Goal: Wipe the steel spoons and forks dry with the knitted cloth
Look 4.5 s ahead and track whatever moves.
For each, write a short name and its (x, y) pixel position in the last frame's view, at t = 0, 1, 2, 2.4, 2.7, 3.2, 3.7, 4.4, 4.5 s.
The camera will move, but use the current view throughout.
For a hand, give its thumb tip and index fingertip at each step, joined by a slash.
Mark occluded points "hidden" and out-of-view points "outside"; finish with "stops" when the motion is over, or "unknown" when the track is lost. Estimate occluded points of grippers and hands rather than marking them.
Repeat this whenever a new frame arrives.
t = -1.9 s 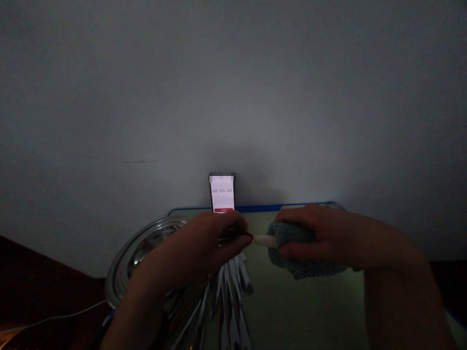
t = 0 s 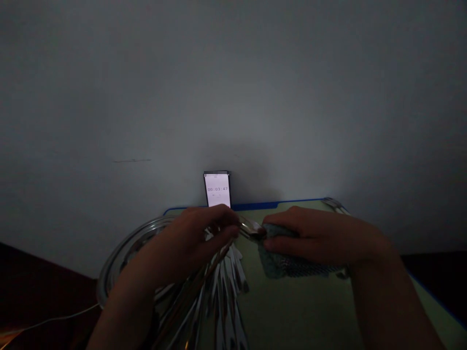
steel fork with white handle: (260, 232) (260, 232) (257, 239) (256, 234) (256, 233) (254, 236) (245, 237) stops
grey-green knitted cloth: (288, 254) (288, 255) (287, 249) (285, 247) (288, 251) (289, 254) (279, 249) (282, 260) (283, 263)
left hand: (238, 232)/(241, 231) (247, 237)/(242, 236) (229, 234)/(236, 227) (236, 242)/(241, 222) (236, 241)/(247, 223) (245, 240)/(237, 258) (241, 240)/(234, 263) (244, 237)/(239, 253) (241, 237)/(237, 253)
right hand: (265, 247)/(270, 252) (265, 247)/(273, 253) (266, 246)/(269, 244) (263, 251)/(261, 239) (261, 245)/(262, 243) (259, 239)/(267, 245) (254, 209)/(257, 234) (252, 246)/(253, 251) (253, 247)/(254, 251)

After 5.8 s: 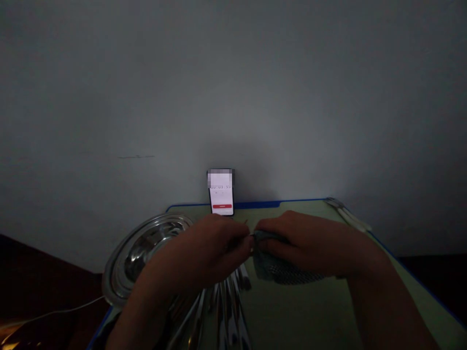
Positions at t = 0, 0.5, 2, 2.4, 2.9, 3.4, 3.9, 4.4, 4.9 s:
steel fork with white handle: (253, 241) (244, 232) (247, 232) (248, 231) (251, 233) (253, 233) (253, 234) (253, 235) (240, 223)
grey-green knitted cloth: (285, 262) (278, 254) (290, 252) (289, 249) (285, 250) (285, 252) (286, 251) (289, 254) (302, 250)
left hand: (253, 243)/(243, 258) (238, 226)/(228, 244) (235, 232)/(231, 238) (238, 233)/(235, 237) (252, 238)/(250, 244) (249, 233)/(243, 241) (250, 233)/(247, 241) (242, 233)/(245, 239) (225, 221)/(224, 230)
right hand: (261, 246)/(264, 252) (253, 242)/(255, 244) (270, 249)/(266, 242) (266, 241)/(268, 240) (257, 219)/(261, 240) (262, 246)/(272, 247) (263, 246)/(270, 247) (263, 248)/(270, 251) (272, 229)/(279, 235)

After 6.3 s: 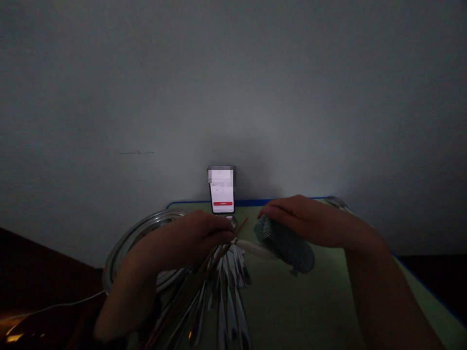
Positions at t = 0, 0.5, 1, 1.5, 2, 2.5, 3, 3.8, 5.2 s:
steel fork with white handle: (243, 244) (244, 245) (243, 236) (243, 247) (242, 245) (238, 242) (237, 225) (239, 218) (230, 223)
grey-green knitted cloth: (285, 243) (282, 259) (266, 236) (289, 232) (278, 238) (279, 244) (273, 239) (293, 252) (262, 227)
left hand: (234, 237)/(232, 250) (235, 236)/(234, 247) (233, 228)/(234, 236) (231, 238)/(229, 251) (234, 236)/(233, 249) (229, 233)/(227, 246) (237, 223)/(239, 232) (232, 209)/(229, 221) (238, 224)/(232, 240)
right hand: (263, 211)/(264, 227) (251, 245)/(247, 235) (265, 257)/(238, 205) (278, 219)/(258, 198) (270, 228)/(248, 221) (266, 229)/(251, 228) (257, 223)/(239, 231) (267, 231)/(266, 234) (255, 214)/(240, 200)

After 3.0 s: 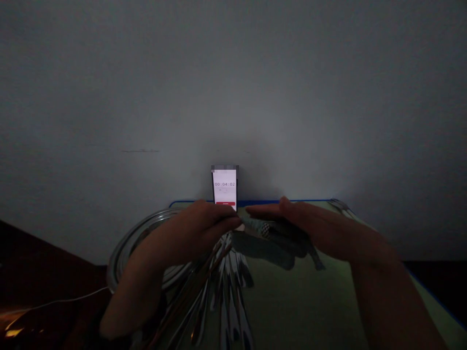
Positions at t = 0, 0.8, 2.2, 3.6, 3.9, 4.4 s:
steel fork with white handle: (240, 227) (243, 220) (233, 224) (239, 232) (252, 242) (241, 226)
grey-green knitted cloth: (276, 243) (296, 256) (265, 230) (280, 257) (293, 273) (305, 249)
left hand: (240, 225)/(241, 234) (236, 212)/(232, 223) (241, 227)/(235, 242) (239, 231)/(219, 250) (252, 242)/(231, 259) (236, 233)/(223, 248)
right hand: (260, 226)/(242, 233) (270, 234)/(268, 237) (258, 217)/(243, 202) (260, 241)/(246, 229) (266, 255)/(254, 250) (283, 227)/(278, 229)

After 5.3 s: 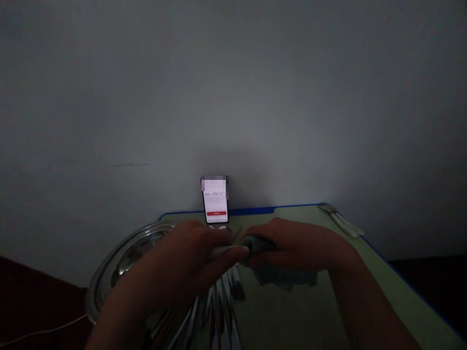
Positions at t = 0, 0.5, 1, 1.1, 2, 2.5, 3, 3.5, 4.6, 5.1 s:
steel fork with white handle: (242, 250) (245, 256) (250, 251) (251, 251) (246, 238) (248, 226) (248, 228) (247, 221) (239, 225) (233, 232)
grey-green knitted cloth: (282, 268) (293, 283) (296, 275) (297, 274) (283, 248) (288, 240) (288, 241) (287, 237) (276, 236) (266, 234)
left hand: (243, 254)/(230, 264) (245, 258)/(226, 274) (253, 254)/(235, 266) (254, 252)/(238, 263) (248, 242)/(234, 258) (238, 238)/(245, 223) (242, 240)/(249, 225) (232, 233)/(234, 215) (235, 254)/(235, 224) (208, 268)/(204, 278)
right hand: (253, 264)/(242, 257) (254, 268)/(249, 271) (266, 266)/(255, 262) (264, 261)/(254, 260) (262, 231)/(259, 238) (264, 222)/(270, 229) (263, 223)/(266, 228) (262, 217)/(268, 223) (252, 207)/(255, 214) (248, 207)/(243, 210)

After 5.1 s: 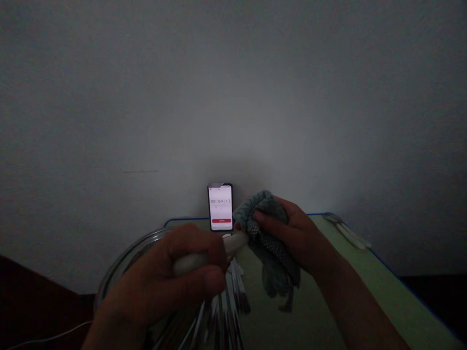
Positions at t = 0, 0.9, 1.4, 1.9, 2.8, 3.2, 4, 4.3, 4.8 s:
steel fork with white handle: (239, 240) (246, 251) (240, 241) (242, 241) (245, 240) (244, 233) (246, 237) (237, 233) (243, 239)
grey-green knitted cloth: (269, 243) (304, 265) (285, 252) (288, 254) (291, 254) (286, 247) (288, 259) (273, 254) (274, 256)
left hand: (215, 273)/(212, 283) (225, 270)/(219, 276) (223, 255)/(220, 262) (227, 254)/(222, 260) (234, 250)/(226, 257) (237, 234)/(236, 234) (246, 248)/(245, 237) (238, 243)/(237, 235) (244, 250)/(241, 241)
right hand: (252, 217)/(247, 219) (274, 246)/(264, 248) (258, 231)/(265, 238) (257, 230)/(266, 238) (262, 234)/(268, 239) (261, 226)/(267, 233) (261, 243)/(260, 245) (251, 233)/(251, 240) (253, 243)/(244, 237)

